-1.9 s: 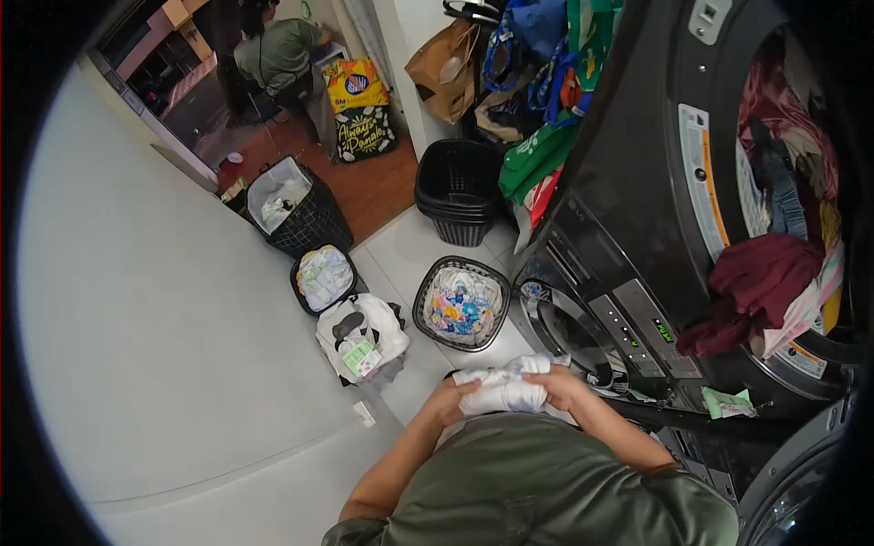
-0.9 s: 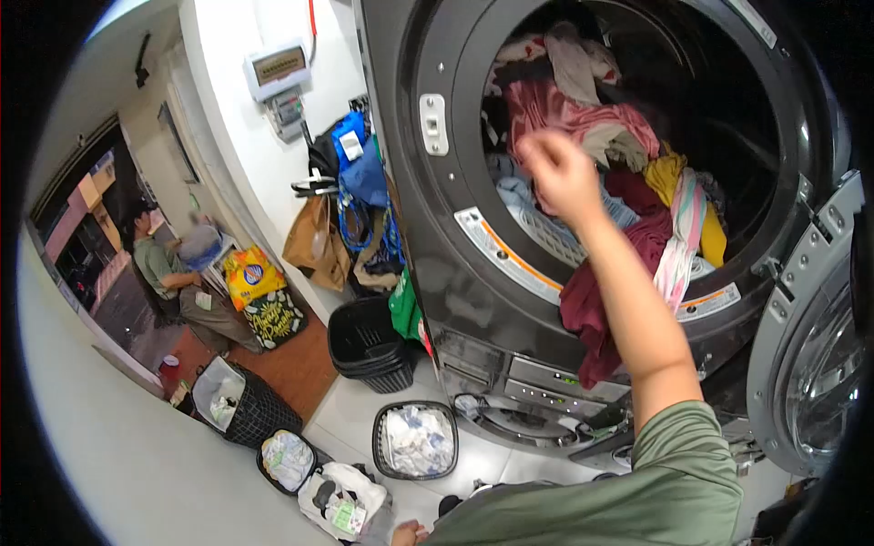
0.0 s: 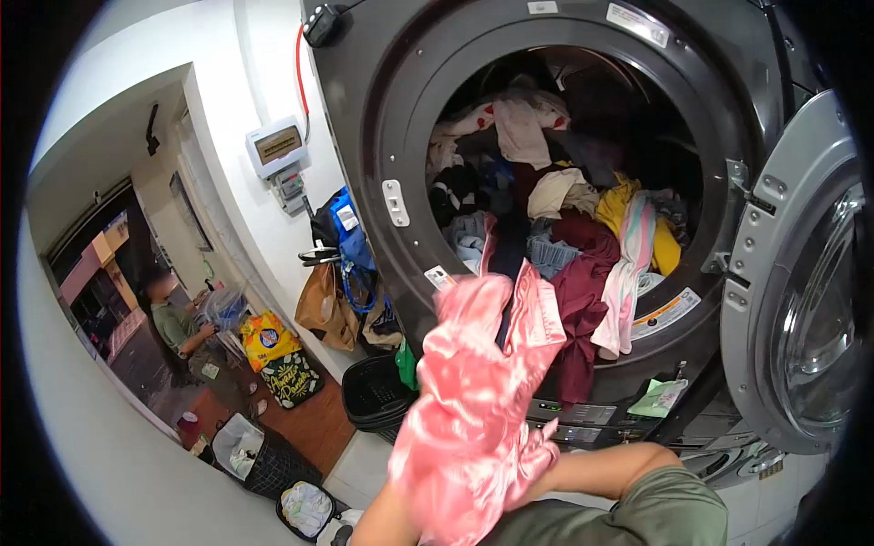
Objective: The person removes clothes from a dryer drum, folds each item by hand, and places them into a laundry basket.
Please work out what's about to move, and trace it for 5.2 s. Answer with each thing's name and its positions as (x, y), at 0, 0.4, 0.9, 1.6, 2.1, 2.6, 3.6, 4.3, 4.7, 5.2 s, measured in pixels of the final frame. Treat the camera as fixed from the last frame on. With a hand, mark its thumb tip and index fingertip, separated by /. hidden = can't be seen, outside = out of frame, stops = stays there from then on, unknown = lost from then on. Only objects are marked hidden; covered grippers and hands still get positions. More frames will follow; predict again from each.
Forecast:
pink satin garment: (475, 403) (487, 431) (328, 518) (388, 456) (465, 455) (431, 436) (382, 441) (406, 465) stops
navy blue pants: (509, 259) (509, 259) (453, 353) (539, 216) stops
left hand: (436, 371)/(473, 370) (446, 448)/(442, 422) (323, 527)/(314, 481) (366, 491)/(348, 457) outside (349, 472)/(349, 470) (367, 437)/(364, 427) (405, 475)/(403, 471) (422, 501)/(419, 497) (439, 506)/(439, 505)
right hand: (460, 487)/(431, 482) (553, 436)/(547, 419) (533, 239)/(512, 220) (405, 397)/(385, 387) (507, 439)/(507, 434) (471, 358)/(457, 361) (427, 350)/(424, 345) (555, 271)/(559, 261) (539, 278)/(544, 266) (529, 203)/(540, 203)

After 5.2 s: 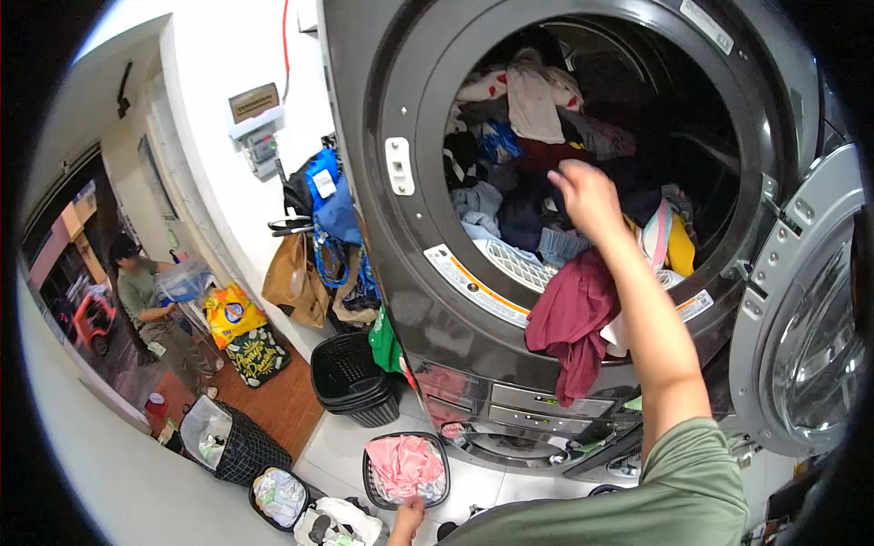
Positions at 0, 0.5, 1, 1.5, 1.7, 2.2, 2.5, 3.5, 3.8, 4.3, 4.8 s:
navy blue pants: (533, 207) (515, 467) (453, 483) (397, 492) (393, 491) (359, 472) (363, 431) (465, 502) (456, 485) (409, 461) (415, 482)
left hand: (425, 502)/(425, 500) (527, 417)/(536, 370) (453, 483)/(409, 420) (396, 481)/(366, 454) (366, 488)/(346, 476) (215, 489)/(214, 480) (213, 449)/(200, 436) (423, 511)/(442, 506) (337, 536)/(345, 532) outside outside
right hand: (555, 182)/(565, 183) outside (461, 503)/(447, 447) (403, 451)/(389, 440) (404, 452)/(386, 442) (490, 411)/(495, 383) (440, 326)/(437, 316) (482, 529)/(454, 508) (421, 468)/(415, 458) (413, 486)/(401, 481) (383, 416)/(377, 411)

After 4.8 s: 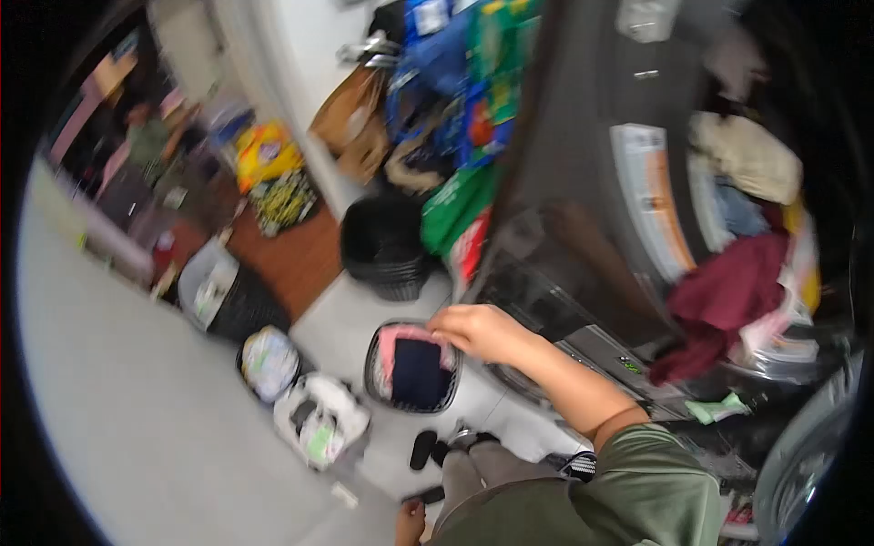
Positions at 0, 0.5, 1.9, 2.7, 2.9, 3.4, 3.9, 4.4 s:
cream Spider-Man T-shirt: (748, 157) (781, 164) (485, 430) (571, 403) (500, 416) (498, 459) (452, 476) (428, 409)
left hand: (421, 505)/(418, 501) (465, 421)/(470, 410) (343, 431)/(351, 396) (489, 441)/(467, 387) (303, 412)/(286, 394) (126, 474)/(116, 455) (461, 480)/(480, 439) (369, 437)/(420, 416)
right hand: (449, 330)/(442, 321) (815, 230)/(812, 206) (710, 322)/(684, 306) (789, 304)/(761, 282) (728, 351)/(719, 285) (769, 359)/(765, 345) (667, 365)/(667, 320) (513, 422)/(497, 388)

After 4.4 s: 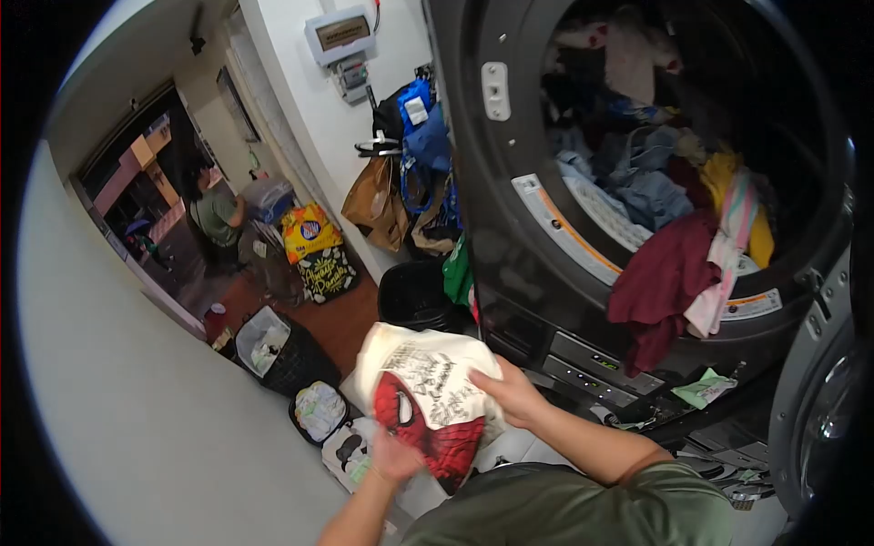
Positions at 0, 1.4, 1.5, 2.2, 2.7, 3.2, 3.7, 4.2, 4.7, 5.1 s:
cream Spider-Man T-shirt: (426, 396) (446, 403) stops
khaki garment: (687, 146) (687, 146) (687, 146) (740, 176) (528, 352) (432, 382) (440, 328) (400, 326) (470, 474) (478, 467)
left hand: (380, 405)/(416, 394) (442, 471)/(442, 468) (449, 467)/(446, 463) (472, 387)/(478, 380) (445, 403)/(494, 346) (303, 406)/(318, 352) (352, 378)/(351, 353) (237, 403)/(234, 396) (305, 532)/(339, 512) (389, 517)/(377, 488)
right hand: (467, 383)/(461, 366) (659, 143)/(657, 119) (685, 134)/(690, 115) (782, 156)/(752, 142) (640, 372)/(657, 338) (581, 313)/(501, 309) (469, 234)/(446, 239) (563, 232)/(555, 210) (610, 375)/(561, 387) (574, 467)/(556, 454)

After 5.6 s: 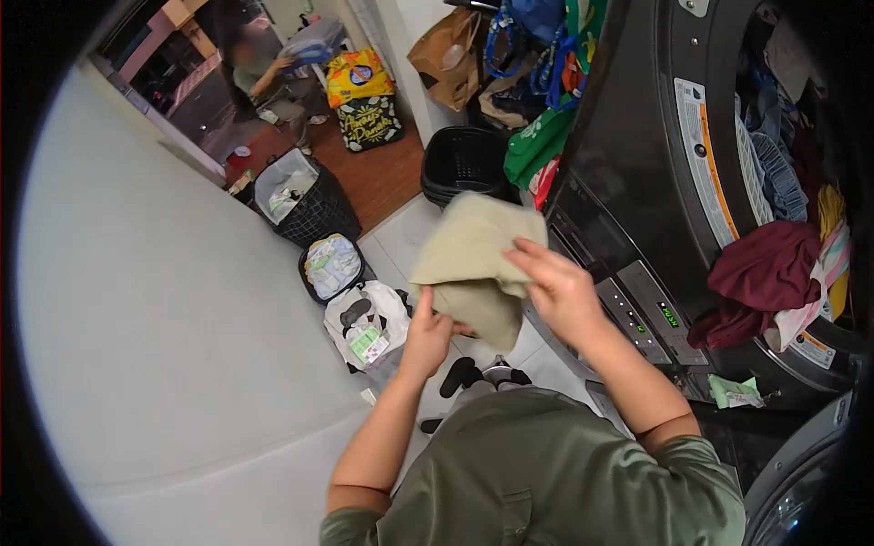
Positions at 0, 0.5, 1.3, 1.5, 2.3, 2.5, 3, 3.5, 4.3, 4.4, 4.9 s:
khaki garment: (478, 262) (475, 281) (480, 307) stops
cream pants with red hearts: hidden hidden hidden hidden (574, 540) outside (558, 459) outside (355, 343) (335, 309) (433, 286)
pale pink printed garment: (789, 57) (789, 57) hidden hidden (678, 377) (662, 398) (752, 192) (721, 431) (456, 520) (433, 520) (441, 363)
left hand: (452, 321)/(444, 287) (416, 350)/(418, 352) (428, 378)/(422, 372) (449, 356)/(445, 342) (684, 428)/(694, 373) (603, 458)/(630, 391) (424, 419)/(440, 396) (248, 522)/(299, 471) (186, 413)/(200, 305) (202, 442)/(190, 317) (249, 353)/(230, 336)
right hand: (526, 283)/(510, 256) (520, 326)/(509, 306) unknown

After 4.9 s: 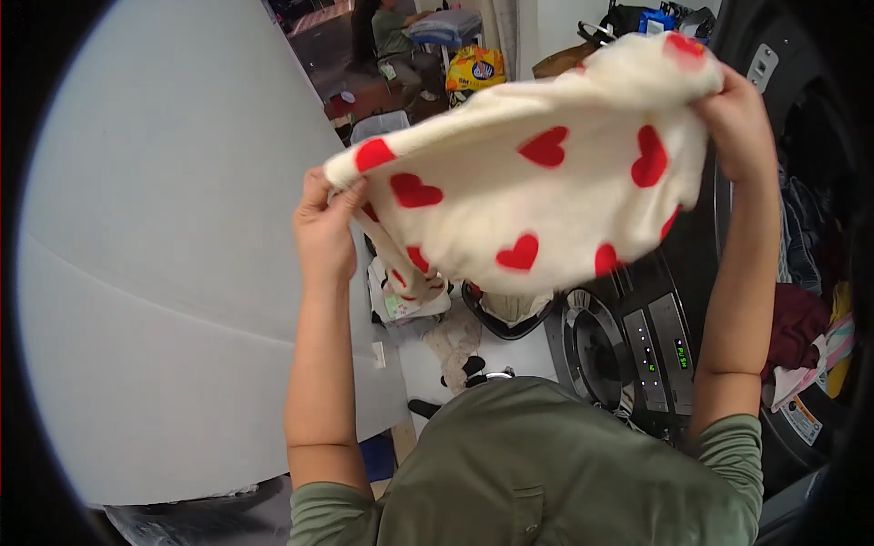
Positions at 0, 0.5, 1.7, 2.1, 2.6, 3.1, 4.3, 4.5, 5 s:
cream pants with red hearts: (533, 184) (618, 210) (513, 269) (489, 269) (498, 287) (498, 268) hidden hidden hidden
pale pink printed garment: (455, 341) (455, 341) (455, 341) (455, 341) (461, 337) (467, 327) (591, 231) (657, 251) (627, 299)
left hand: (368, 183)/(359, 164) (394, 240)/(394, 179) (474, 304)/(473, 286) (461, 309)/(463, 307) (457, 356)/(451, 363) (469, 346)/(469, 324) (512, 154)/(563, 182) (501, 209)/(545, 225) (431, 263)/(479, 228)
right hand: (675, 85)/(671, 62) (706, 205)/(698, 147) (531, 317)/(532, 314) (485, 285)/(493, 257) (489, 298)/(499, 275) (483, 348)/(483, 336) (567, 333)/(554, 304) (645, 278)/(638, 250) (643, 291)/(634, 288)

